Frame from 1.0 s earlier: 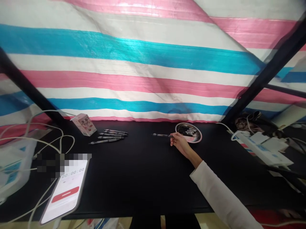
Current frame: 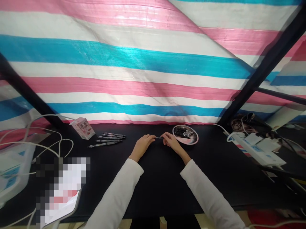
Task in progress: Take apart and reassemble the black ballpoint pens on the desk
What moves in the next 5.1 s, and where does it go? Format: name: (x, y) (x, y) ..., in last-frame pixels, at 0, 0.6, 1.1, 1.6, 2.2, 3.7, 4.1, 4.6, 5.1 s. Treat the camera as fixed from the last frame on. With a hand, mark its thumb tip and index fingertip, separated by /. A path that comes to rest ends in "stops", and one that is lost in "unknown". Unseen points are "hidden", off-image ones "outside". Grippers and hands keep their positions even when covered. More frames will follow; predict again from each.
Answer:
left hand: (154, 140)/(156, 138) (153, 140)/(155, 139) (153, 139)/(153, 139) (152, 140)/(154, 141) (152, 140)/(153, 143) (148, 138)/(150, 138) (151, 140)/(156, 137) (155, 144)/(155, 142) (151, 142)/(151, 138)
right hand: (163, 134)/(162, 139) (161, 141)/(160, 138) (160, 139)/(160, 139) (160, 140)/(159, 143) (160, 142)/(159, 140) (162, 144)/(160, 141) (161, 141)/(158, 139) (164, 139)/(161, 138) (168, 138)/(165, 140)

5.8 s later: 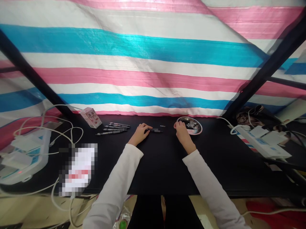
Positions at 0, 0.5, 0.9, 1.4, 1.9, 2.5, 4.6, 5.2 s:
left hand: (149, 130)/(153, 128) (154, 132)/(155, 129) (158, 130)/(158, 129) (152, 130)/(154, 126) (151, 127)/(153, 126) (156, 129)/(158, 126) unknown
right hand: (176, 128)/(173, 128) (175, 126)/(171, 126) (175, 124)/(172, 124) (172, 125)/(170, 126) (163, 132)/(162, 132) (181, 128)/(178, 126) (173, 129)/(170, 130) (182, 125)/(180, 126)

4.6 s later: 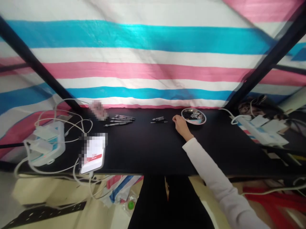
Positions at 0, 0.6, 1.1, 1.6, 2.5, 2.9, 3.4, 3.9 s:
right hand: (175, 119)/(173, 119) (185, 115)/(183, 115) (172, 118)/(169, 118) (163, 117)/(161, 117) (170, 119)/(168, 118) (169, 118)/(167, 118) (168, 121)/(164, 121) (167, 122)/(165, 121)

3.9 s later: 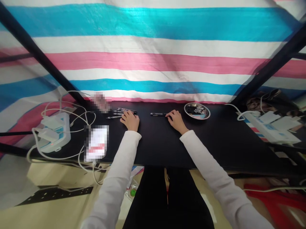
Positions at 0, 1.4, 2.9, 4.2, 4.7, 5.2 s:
black ballpoint pen: (121, 114) (148, 117) (162, 117) (158, 114) stops
black ballpoint pen: (116, 117) (117, 126) stops
left hand: (134, 116)/(132, 114) (157, 116)/(158, 110) (160, 118)/(159, 119) (155, 116)/(155, 117) (157, 118)/(157, 118) (155, 115)/(158, 114)
right hand: (169, 117)/(166, 116) (167, 113)/(164, 113) (168, 117)/(167, 122) (175, 116)/(174, 114) (175, 115)/(174, 114) (173, 117)/(171, 116)

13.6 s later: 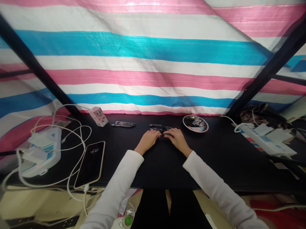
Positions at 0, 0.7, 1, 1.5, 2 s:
left hand: (160, 135)/(159, 138) (161, 136)/(161, 136) (156, 134)/(156, 136) (155, 132)/(156, 131) (161, 135)/(163, 133)
right hand: (165, 136)/(164, 134) (165, 135)/(164, 136) (168, 133)/(167, 131) (172, 132)/(172, 130) (172, 131)/(171, 129)

